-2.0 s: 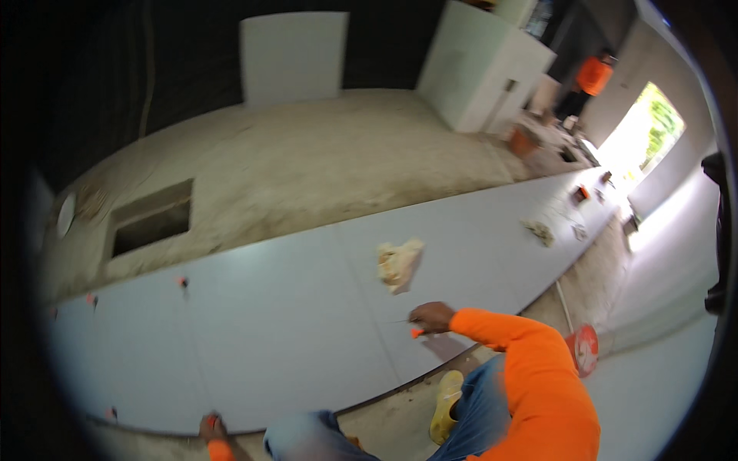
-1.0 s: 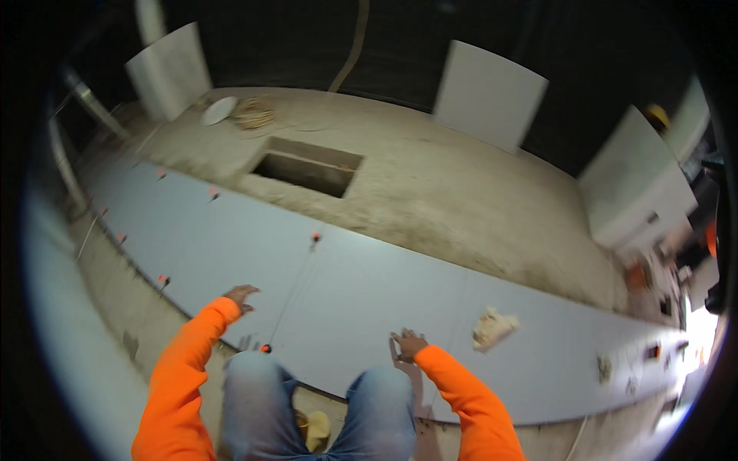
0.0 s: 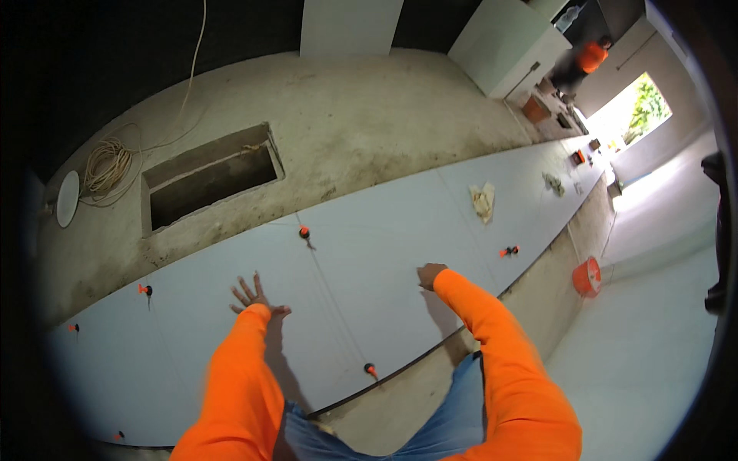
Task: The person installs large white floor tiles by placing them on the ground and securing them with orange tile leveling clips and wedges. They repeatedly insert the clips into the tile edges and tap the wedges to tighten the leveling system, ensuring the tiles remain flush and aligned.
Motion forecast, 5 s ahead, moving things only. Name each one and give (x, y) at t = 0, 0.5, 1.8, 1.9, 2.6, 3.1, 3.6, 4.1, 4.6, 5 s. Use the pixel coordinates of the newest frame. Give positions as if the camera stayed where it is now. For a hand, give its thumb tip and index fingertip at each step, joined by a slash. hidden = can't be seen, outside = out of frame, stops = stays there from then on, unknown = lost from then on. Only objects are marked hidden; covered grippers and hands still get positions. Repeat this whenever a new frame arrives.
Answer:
left hand: (291, 314)/(252, 274) (290, 307)/(253, 273) (276, 289)/(254, 274) (276, 289)/(254, 274) (275, 290)/(254, 275) (276, 291)/(256, 277) (277, 290)/(256, 275) (279, 303)/(254, 280) (260, 329)/(223, 294) (255, 329)/(219, 293)
right hand: (419, 288)/(419, 276) (305, 245)/(315, 231) (297, 237)/(300, 224) (295, 235)/(298, 223) (296, 234)/(297, 224) (299, 231)/(300, 229) (298, 235)/(298, 232) (293, 228)/(292, 228) (299, 230)/(298, 229) (298, 230)/(299, 227)

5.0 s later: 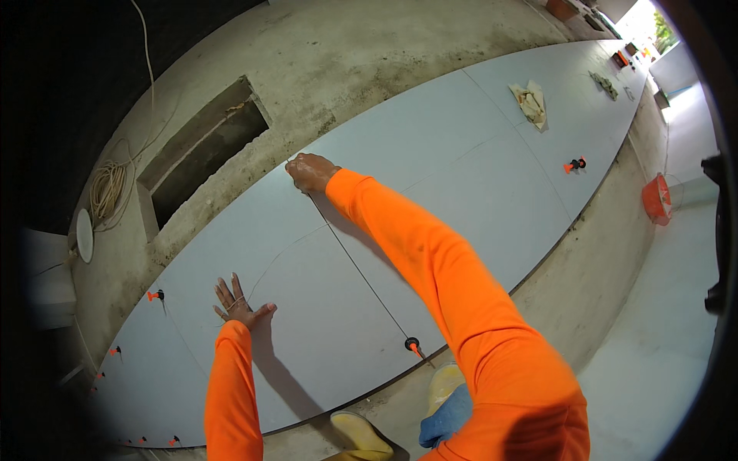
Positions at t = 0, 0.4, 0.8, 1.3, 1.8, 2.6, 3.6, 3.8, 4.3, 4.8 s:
right hand: (299, 181)/(300, 177) (287, 171)/(292, 177) (296, 175)/(296, 178) (297, 183)/(303, 177) (299, 184)/(293, 180) (296, 175)/(297, 176) (295, 181)/(296, 180) (298, 177)/(300, 177) (298, 176)/(297, 176) (303, 184)/(301, 181)

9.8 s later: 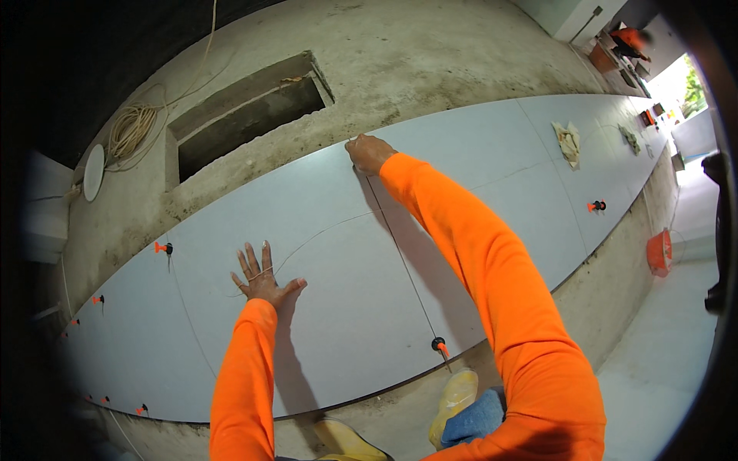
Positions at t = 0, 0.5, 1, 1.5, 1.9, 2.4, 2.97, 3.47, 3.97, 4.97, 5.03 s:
orange and black tile leveler: hidden hidden hidden hidden hidden hidden (348, 148) (427, 162) (505, 183) (536, 222) (536, 222)
right hand: (358, 162)/(356, 157) (360, 162)/(352, 155) (360, 161)/(353, 156) (353, 150)/(352, 149) (353, 152)/(350, 149) (343, 136)/(352, 144) (352, 145)/(350, 140) (343, 118)/(346, 111) (497, 183)/(500, 182) (429, 351)/(437, 342) (430, 350)/(436, 341)

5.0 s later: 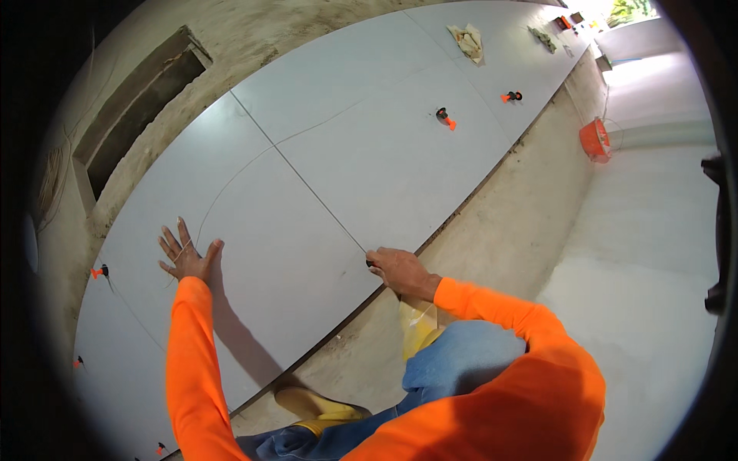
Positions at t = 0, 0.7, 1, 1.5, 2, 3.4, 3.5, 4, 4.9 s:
orange and black tile leveler: (371, 263) (380, 254) (388, 254) (391, 252) (381, 254) (383, 252) (383, 251) (376, 260) (376, 261)
left hand: (222, 245)/(179, 222) (230, 259)/(194, 220) (231, 257)/(194, 220) unknown
right hand: (371, 271)/(374, 261) (373, 251)/(396, 264) (374, 247)/(389, 263) (382, 250)/(389, 256) (387, 256)/(395, 249) (381, 257)/(395, 253) (380, 258)/(393, 251) (381, 267)/(377, 249) (385, 271)/(380, 249)

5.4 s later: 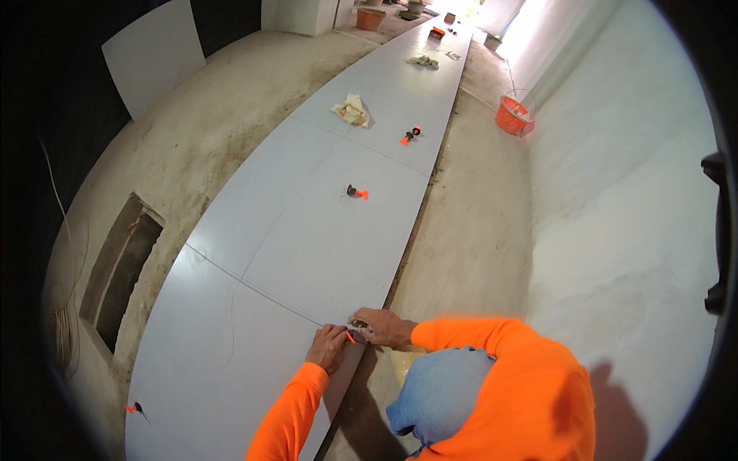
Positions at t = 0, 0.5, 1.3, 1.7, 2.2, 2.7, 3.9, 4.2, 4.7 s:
left hand: (346, 343)/(350, 333) (350, 342)/(344, 332) (347, 340)/(348, 332) (319, 339)/(320, 326) (258, 363)/(260, 353) (245, 372)/(247, 363) (228, 389)/(227, 384) (231, 382)/(230, 375) (235, 382)/(233, 377)

